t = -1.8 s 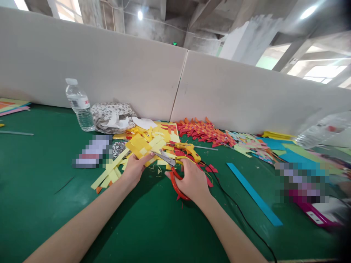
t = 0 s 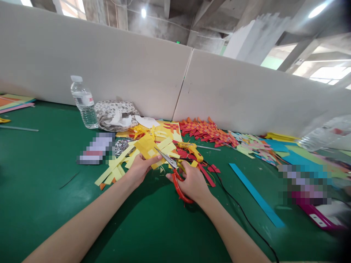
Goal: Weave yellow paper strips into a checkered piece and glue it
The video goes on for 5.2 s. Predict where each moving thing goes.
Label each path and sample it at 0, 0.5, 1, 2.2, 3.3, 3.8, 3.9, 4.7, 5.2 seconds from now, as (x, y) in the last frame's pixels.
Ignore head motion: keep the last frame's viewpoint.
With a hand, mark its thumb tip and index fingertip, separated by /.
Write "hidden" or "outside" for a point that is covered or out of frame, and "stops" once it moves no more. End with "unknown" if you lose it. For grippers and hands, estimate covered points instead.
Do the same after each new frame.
yellow woven checkered paper piece: (151, 148) (151, 148) (151, 148) (152, 148) (155, 143) (155, 143) (156, 143) (161, 151) (162, 152)
left hand: (162, 156)/(160, 148) (162, 156)/(161, 149) (162, 156)/(161, 149) (161, 154)/(160, 148) (156, 149)/(155, 147) (156, 150)/(154, 148) (157, 150)/(155, 147) (161, 154)/(162, 151) (161, 154)/(163, 151)

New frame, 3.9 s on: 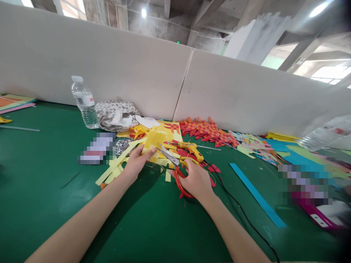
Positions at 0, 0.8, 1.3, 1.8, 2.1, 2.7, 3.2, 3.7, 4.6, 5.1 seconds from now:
yellow woven checkered paper piece: (156, 142) (162, 151) (162, 151) (162, 151) (162, 150) (163, 153) stops
left hand: (157, 150)/(155, 147) (161, 153)/(162, 151) (161, 154)/(163, 151) (162, 154)/(163, 150) (161, 154)/(162, 151) (161, 155)/(162, 154) (162, 155)/(164, 153) (162, 155)/(164, 153) (163, 156)/(163, 156) (163, 157)/(163, 158)
right hand: (174, 171)/(183, 166) (174, 172)/(182, 169) (173, 173)/(181, 169) (173, 173)/(184, 174) (174, 173)/(185, 172) (175, 173)/(183, 167) (173, 174)/(184, 170) stops

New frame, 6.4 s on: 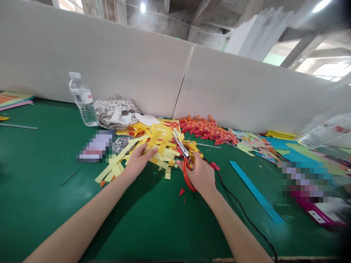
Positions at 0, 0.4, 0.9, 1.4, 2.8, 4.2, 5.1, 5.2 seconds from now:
red and yellow handled scissors: (186, 156) (178, 163) (179, 163) (179, 163) (180, 163) (186, 157) (189, 156) (190, 155)
yellow woven checkered paper piece: (161, 145) (159, 147) (161, 148) (161, 151) (161, 150) (160, 149) (167, 170) (168, 169)
left hand: (159, 149)/(158, 147) (158, 150)/(157, 148) (161, 152)/(160, 150) (162, 154)/(161, 153) (163, 154)/(163, 153) (158, 149)/(159, 150) (169, 165)/(164, 170) (170, 166)/(167, 172)
right hand: (180, 162)/(189, 162) (174, 169)/(183, 166) (176, 170)/(185, 165) (175, 170)/(184, 166) (176, 170)/(186, 168) (182, 163)/(190, 163) unknown

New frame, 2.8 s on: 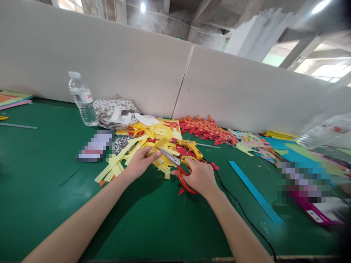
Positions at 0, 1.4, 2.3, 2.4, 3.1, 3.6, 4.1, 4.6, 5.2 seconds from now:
red and yellow handled scissors: (180, 163) (186, 157) (189, 155) (189, 155) (211, 153) (177, 161) stops
yellow woven checkered paper piece: (161, 150) (160, 149) (167, 170) (167, 169) (161, 148) (160, 148) (161, 153) stops
left hand: (162, 154)/(162, 153) (158, 149)/(159, 150) (168, 165)/(164, 170) (170, 166)/(166, 171) (158, 149)/(153, 149) (160, 150)/(155, 150) (161, 152)/(156, 152) (162, 155)/(157, 155) (163, 154)/(158, 155)
right hand: (175, 170)/(186, 167) (181, 163)/(190, 163) unknown

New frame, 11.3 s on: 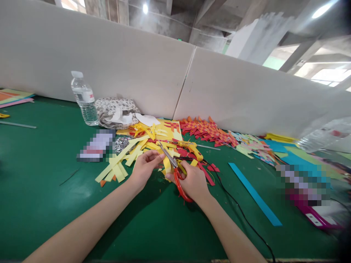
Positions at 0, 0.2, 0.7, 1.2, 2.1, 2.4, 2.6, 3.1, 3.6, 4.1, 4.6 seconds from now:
red and yellow handled scissors: (175, 165) (175, 165) (176, 165) (176, 164) (193, 156) (192, 156) (192, 155) (192, 156) (200, 154) (200, 154) (185, 159)
yellow woven checkered paper piece: (167, 160) (167, 160) (166, 159) (168, 161) (167, 159) (164, 162) (163, 162) (164, 160) (164, 154) (161, 159) (157, 158)
left hand: (166, 155)/(161, 156) (165, 155)/(161, 156) (159, 151)/(156, 152) (167, 158)/(164, 158) (161, 152)/(158, 150) (162, 153)/(159, 148) (162, 151)/(157, 148) (160, 150)/(154, 147) (171, 164)/(168, 161) (170, 162)/(166, 158) (165, 155)/(162, 153)
right hand: (170, 173)/(180, 173) (171, 173)/(180, 171) (172, 173)/(179, 167) (172, 173)/(180, 168) (180, 160)/(186, 163) (180, 162)/(186, 164) (180, 161)/(185, 164) (179, 164)/(187, 162) (186, 159)/(193, 160) (187, 158)/(191, 158) (177, 166)/(185, 165)

